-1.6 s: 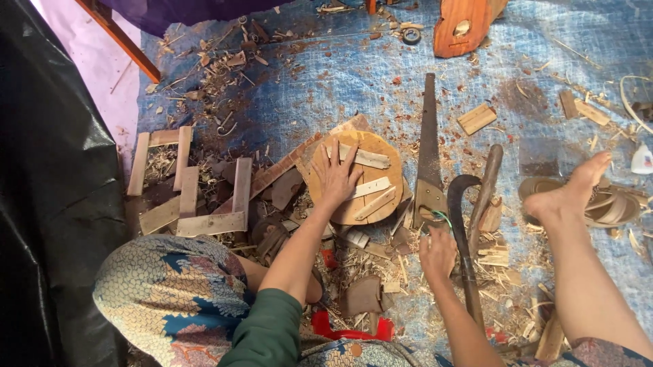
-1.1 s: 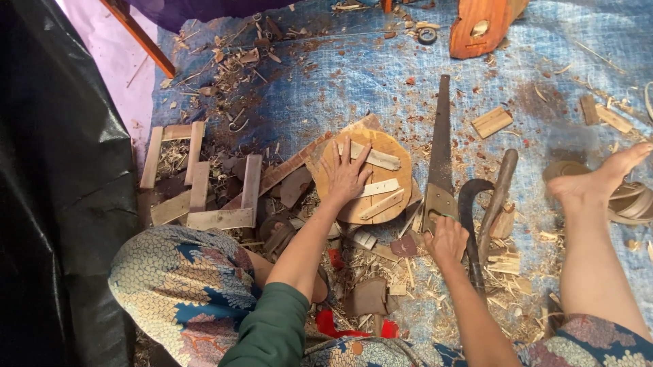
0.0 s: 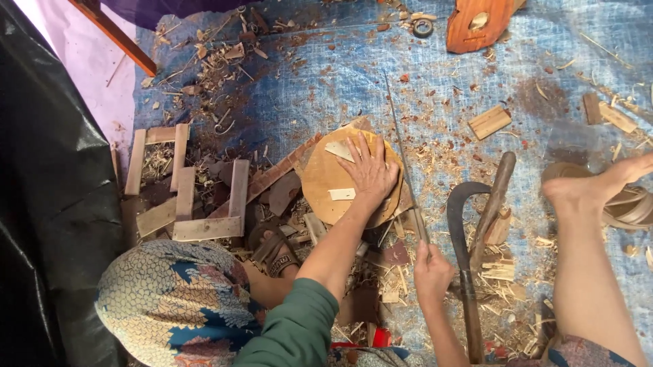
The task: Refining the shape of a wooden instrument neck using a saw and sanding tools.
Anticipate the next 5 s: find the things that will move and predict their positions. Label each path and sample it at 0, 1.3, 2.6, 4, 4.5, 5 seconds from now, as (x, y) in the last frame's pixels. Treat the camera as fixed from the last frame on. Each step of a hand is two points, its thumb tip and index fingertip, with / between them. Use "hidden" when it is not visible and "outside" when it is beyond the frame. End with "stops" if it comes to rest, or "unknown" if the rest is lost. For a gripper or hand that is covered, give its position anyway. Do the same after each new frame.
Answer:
hand saw with wooden handle: (407, 178) (415, 191) (403, 183) (422, 193) (405, 201) (404, 206)
right hand: (422, 244)/(417, 258) (422, 261)/(416, 268) (414, 258)/(413, 275) (417, 254)/(417, 259) (399, 269)/(399, 285) (398, 282)/(401, 295)

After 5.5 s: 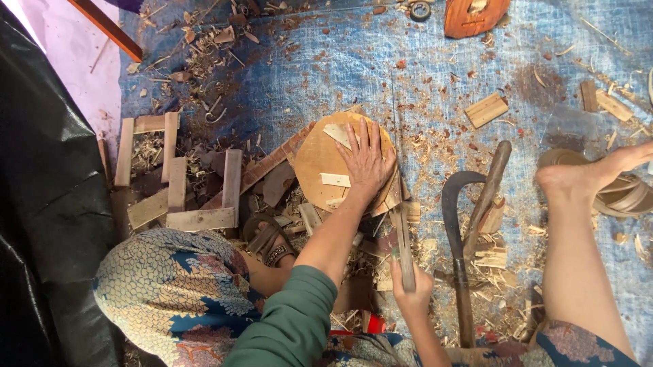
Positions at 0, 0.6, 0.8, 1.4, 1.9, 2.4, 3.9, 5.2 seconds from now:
hand saw with wooden handle: (400, 192) (400, 187) (398, 171) (399, 189) (399, 177) (399, 167) (396, 164) (440, 191)
right hand: (393, 260)/(393, 269) (392, 256)/(393, 268) (392, 244)/(391, 253) (390, 262)/(389, 270) (391, 247)/(391, 261) (391, 236)/(388, 240) (389, 237)/(389, 252) (426, 261)/(424, 271)

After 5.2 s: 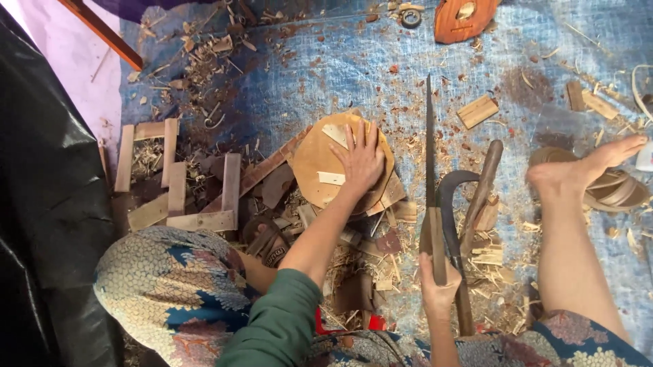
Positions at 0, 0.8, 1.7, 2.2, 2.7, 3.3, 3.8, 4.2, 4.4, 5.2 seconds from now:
round wooden board with nailed strips: (343, 163) (350, 157) (352, 164) (354, 159) (355, 160) (351, 159) (354, 162) (354, 160) (356, 163) (347, 166)
hand saw with wooden handle: (432, 189) (448, 193) (450, 198) (442, 196) (438, 194) (410, 190) (408, 188) (407, 188) (409, 189) (400, 185)
left hand: (379, 147)/(369, 120) (319, 134)/(313, 123) (338, 200)/(340, 202) (340, 197)/(364, 190) (338, 203)/(362, 191) (330, 140)/(321, 122) (314, 141)/(305, 138) (315, 138)/(303, 137) (336, 141)/(320, 122) (392, 149)/(374, 126)
right hand: (421, 257)/(420, 267) (437, 248)/(440, 254) (440, 242)/(441, 252) (433, 241)/(434, 251) (429, 243)/(430, 254) (405, 251)/(406, 262) (401, 250)/(402, 262) (402, 251)/(402, 262) (403, 250)/(405, 267) (396, 252)/(399, 266)

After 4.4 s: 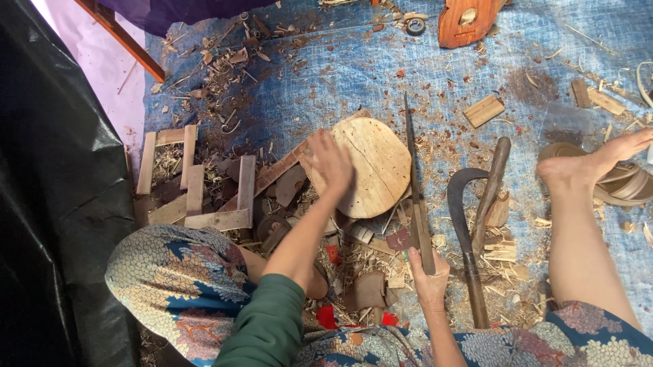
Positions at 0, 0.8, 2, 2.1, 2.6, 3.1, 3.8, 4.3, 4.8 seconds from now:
hand saw with wooden handle: (415, 190) (406, 187) (421, 176) (422, 182) (416, 193) (407, 174) (401, 159) (406, 180) (405, 173)
left hand: (344, 146)/(328, 129) (398, 153)/(380, 132) stops
right hand: (410, 250)/(413, 267) (404, 252)/(407, 267) (418, 247)/(419, 256) (421, 244)/(421, 252) (418, 240)/(414, 248) (417, 245)/(416, 266) (417, 230)/(416, 251) (419, 241)/(416, 266) (413, 243)/(411, 260)

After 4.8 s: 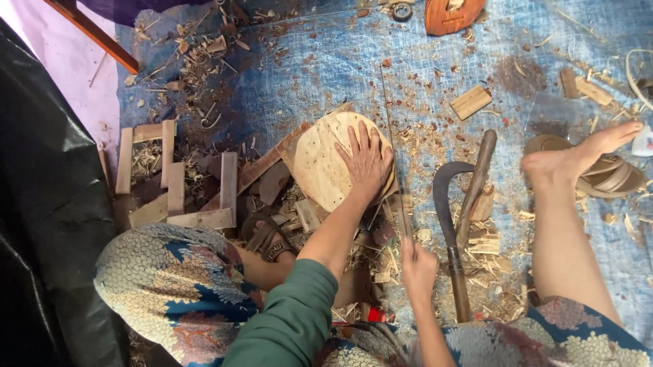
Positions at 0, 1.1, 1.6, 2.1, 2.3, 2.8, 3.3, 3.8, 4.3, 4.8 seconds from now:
right hand: (403, 238)/(401, 255) (408, 222)/(403, 244) (403, 227)/(396, 246) (406, 237)/(403, 255) (409, 226)/(405, 245) (408, 232)/(405, 252) (403, 235)/(400, 253) stops

